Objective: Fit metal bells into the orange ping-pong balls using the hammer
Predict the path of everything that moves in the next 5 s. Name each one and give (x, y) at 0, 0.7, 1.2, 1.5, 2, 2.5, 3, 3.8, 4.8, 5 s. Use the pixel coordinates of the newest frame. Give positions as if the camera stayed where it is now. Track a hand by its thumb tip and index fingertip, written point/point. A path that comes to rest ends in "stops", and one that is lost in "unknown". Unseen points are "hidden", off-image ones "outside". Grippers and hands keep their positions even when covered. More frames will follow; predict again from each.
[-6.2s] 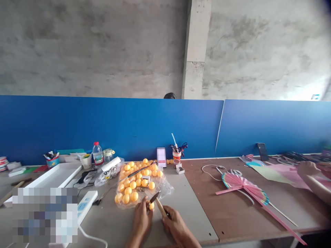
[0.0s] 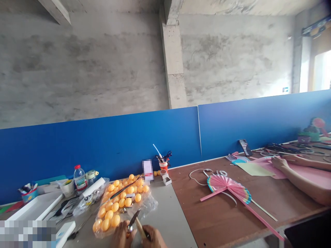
small hammer with wooden handle: (142, 232) (144, 230) (142, 235) (143, 235) (143, 237) (145, 235) (143, 241) (141, 241) (142, 241) (141, 244)
orange ping-pong ball with metal pieces: (129, 230) (133, 228) (131, 230) (133, 227) (132, 234) (130, 234) (132, 233) (130, 236) stops
left hand: (132, 229)/(132, 227) (134, 227)/(135, 223) (133, 228)/(134, 223) (132, 227)/(133, 220) (134, 233)/(134, 229) (131, 233)/(132, 226) (130, 235)/(131, 224) (132, 236)/(131, 228) stops
right hand: (142, 240)/(137, 237) (144, 241)/(138, 235) (144, 245)/(138, 238) (144, 244)/(138, 239) (143, 244)/(138, 242) (143, 242)/(138, 235) (141, 247)/(137, 240) outside/(135, 241) stops

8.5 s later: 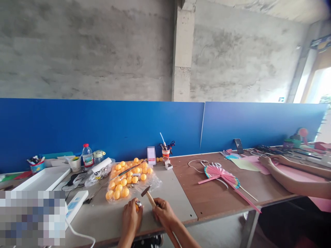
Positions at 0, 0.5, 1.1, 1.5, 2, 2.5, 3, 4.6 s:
small hammer with wooden handle: (154, 205) (152, 208) (154, 206) (151, 210) (153, 208) (151, 211) (155, 205) hidden

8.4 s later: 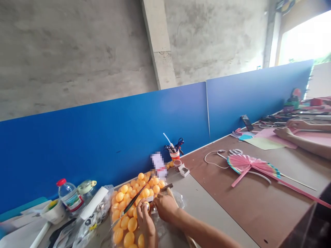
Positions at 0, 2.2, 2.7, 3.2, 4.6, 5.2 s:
orange ping-pong ball with metal pieces: (146, 206) hidden hidden (151, 198) stops
right hand: (158, 208)/(156, 208) (157, 195)/(157, 193) (158, 195)/(158, 194) (157, 198)/(157, 196) (154, 201)/(156, 201) (155, 200)/(156, 200)

